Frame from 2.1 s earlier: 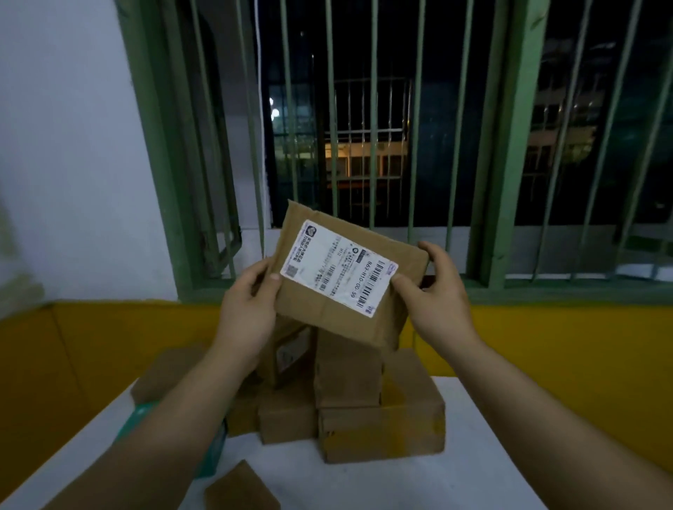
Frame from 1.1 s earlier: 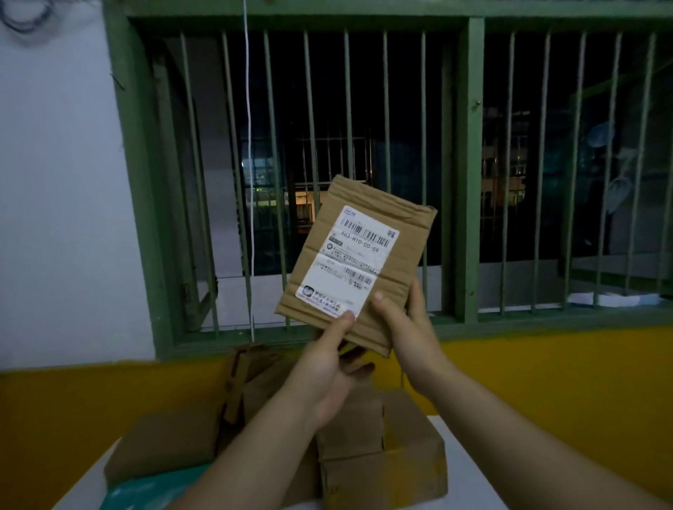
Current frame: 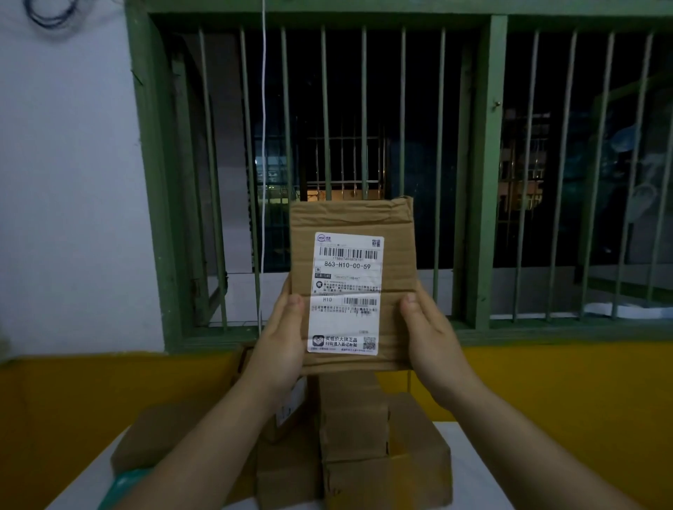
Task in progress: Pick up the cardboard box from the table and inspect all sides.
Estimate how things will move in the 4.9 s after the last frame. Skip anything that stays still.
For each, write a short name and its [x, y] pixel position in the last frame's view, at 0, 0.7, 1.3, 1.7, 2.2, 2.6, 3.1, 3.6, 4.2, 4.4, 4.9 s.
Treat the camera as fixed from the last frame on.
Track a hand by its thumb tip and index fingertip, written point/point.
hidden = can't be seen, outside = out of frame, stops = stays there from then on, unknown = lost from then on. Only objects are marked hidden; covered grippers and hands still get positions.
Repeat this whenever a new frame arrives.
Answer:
creased cardboard box with white shipping label: [352, 284] [355, 299] [358, 300] [359, 315] [356, 306] [363, 329] [349, 310] [349, 322] [351, 313] [349, 310] [348, 321]
left hand: [299, 293]/[317, 281] [308, 301]/[310, 298] [291, 283]/[316, 276] [308, 309]/[302, 299] [264, 283]/[306, 276] [307, 310]/[322, 300] [298, 314]/[294, 305] [291, 319]/[291, 302] [308, 313]/[320, 301] [291, 305]/[325, 313] [313, 328]/[318, 315]
right hand: [403, 290]/[392, 262] [393, 301]/[390, 305] [407, 283]/[389, 282] [389, 309]/[394, 281] [394, 319]/[401, 269] [406, 297]/[395, 295] [394, 316]/[402, 327] [383, 325]/[400, 289] [378, 315]/[380, 287] [406, 302]/[386, 285] [376, 322]/[407, 288]

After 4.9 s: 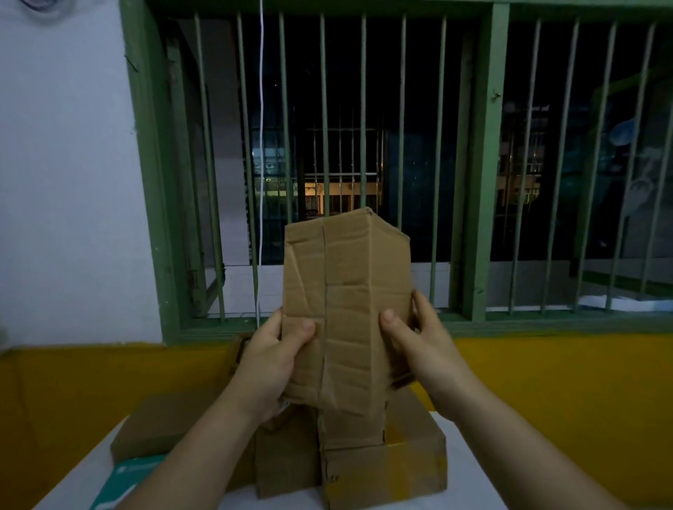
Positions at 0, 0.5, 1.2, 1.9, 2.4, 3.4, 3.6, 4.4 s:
creased cardboard box with white shipping label: [347, 310] [356, 299] [346, 303] [353, 296] [349, 298] [365, 301] [380, 314] outside
left hand: [312, 317]/[318, 304] [306, 306]/[316, 291] [294, 313]/[296, 296] [312, 310]/[317, 285] [290, 302]/[316, 294] [310, 321]/[321, 300] [323, 331]/[325, 307] [591, 364]/[606, 338]
right hand: [376, 310]/[406, 278] [396, 308]/[400, 282] [393, 318]/[395, 295] [382, 318]/[378, 290] [395, 310]/[407, 281] [408, 318]/[410, 277] [426, 320]/[425, 291] outside

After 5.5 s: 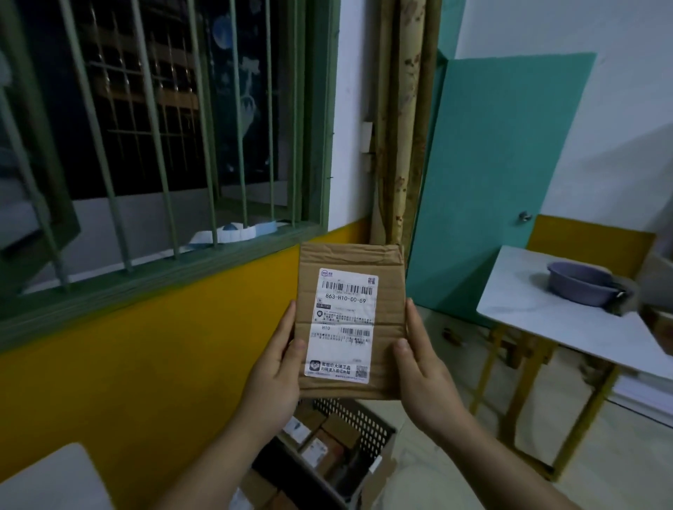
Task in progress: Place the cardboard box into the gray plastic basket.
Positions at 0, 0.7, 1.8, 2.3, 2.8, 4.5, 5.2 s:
creased cardboard box with white shipping label: [350, 321] [398, 279] [369, 329] [349, 405] [340, 429] [345, 462] [347, 472]
left hand: [304, 333]/[293, 297] [362, 299]/[352, 277] [357, 347]/[341, 336] [338, 418]/[327, 409] [330, 441]/[317, 432] [348, 484]/[337, 458] unknown
right hand: [395, 331]/[412, 291] [411, 283]/[415, 260] [374, 329]/[372, 314] [355, 399]/[350, 385] [346, 419]/[340, 406] [336, 446]/[328, 448] unknown

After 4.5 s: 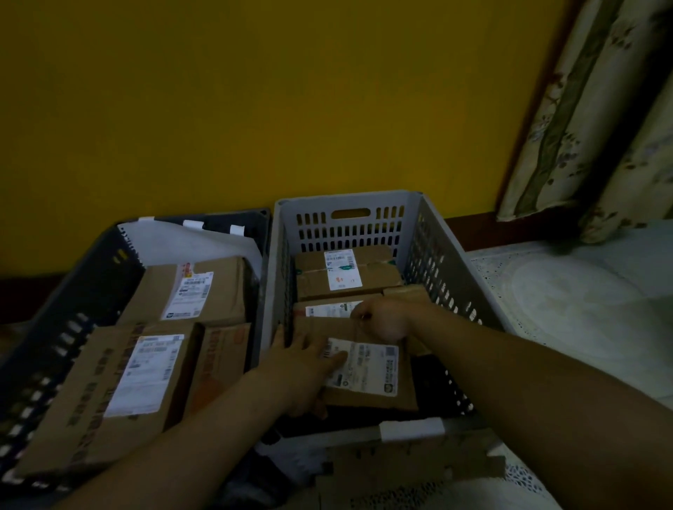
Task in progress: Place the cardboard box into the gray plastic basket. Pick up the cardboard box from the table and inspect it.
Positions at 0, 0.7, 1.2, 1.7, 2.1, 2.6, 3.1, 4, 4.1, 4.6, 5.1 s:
creased cardboard box with white shipping label: [355, 364] [360, 387] [362, 401] [359, 390] [359, 390] [359, 390] hidden hidden hidden hidden hidden

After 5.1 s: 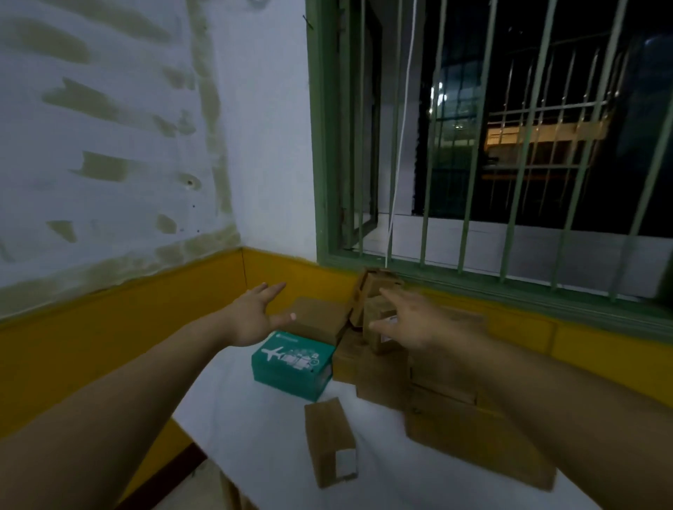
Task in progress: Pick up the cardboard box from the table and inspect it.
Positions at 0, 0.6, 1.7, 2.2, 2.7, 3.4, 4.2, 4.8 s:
small cardboard box with yellow-marked label: [331, 442] [331, 442] [324, 437] [322, 364] [317, 259] [330, 223] [332, 212] [325, 222]
left hand: [297, 312]/[283, 279] [287, 333]/[284, 307] [315, 432]/[312, 428] [300, 368]/[313, 348] [296, 262]/[304, 239] [303, 226]/[299, 192] [296, 205]/[316, 195] [294, 212]/[302, 199]
right hand: [367, 320]/[381, 283] [324, 355]/[347, 329] [320, 430]/[349, 425] [319, 370]/[328, 360] [311, 271]/[325, 239] [318, 234]/[357, 196] [352, 216]/[345, 186] [354, 202]/[334, 210]

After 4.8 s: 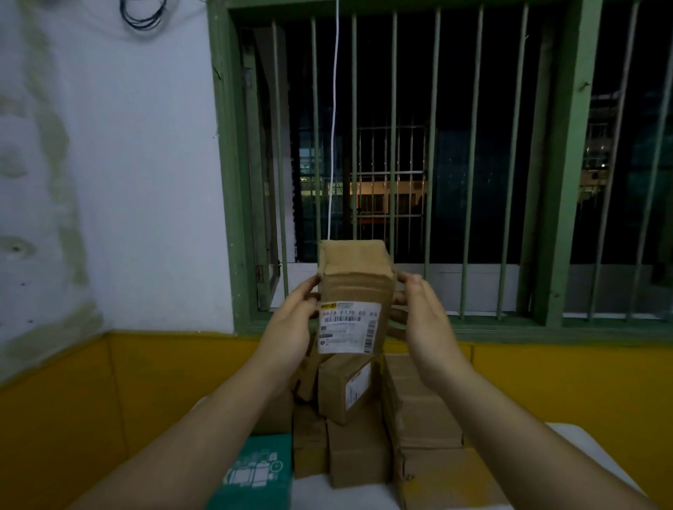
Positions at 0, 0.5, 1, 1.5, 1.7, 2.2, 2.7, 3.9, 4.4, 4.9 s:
small cardboard box with yellow-marked label: [354, 295] [348, 291] [354, 301] [350, 300] [351, 300] [351, 303] [345, 300] [341, 308] stops
left hand: [315, 288]/[327, 272] [315, 286]/[320, 274] [313, 286]/[336, 280] [317, 296]/[325, 293] [306, 289]/[333, 293] [314, 290]/[335, 290] [315, 301]/[323, 305] [303, 301]/[330, 302] [315, 302]/[317, 284] [295, 299]/[322, 297]
right hand: [408, 272]/[383, 283] [381, 285]/[375, 271] [397, 287]/[376, 273] [382, 295]/[378, 281] [389, 293]/[378, 278] [384, 297]/[376, 281] [380, 300]/[373, 311] [376, 303]/[369, 282] [367, 307]/[366, 287] [377, 303]/[368, 286]

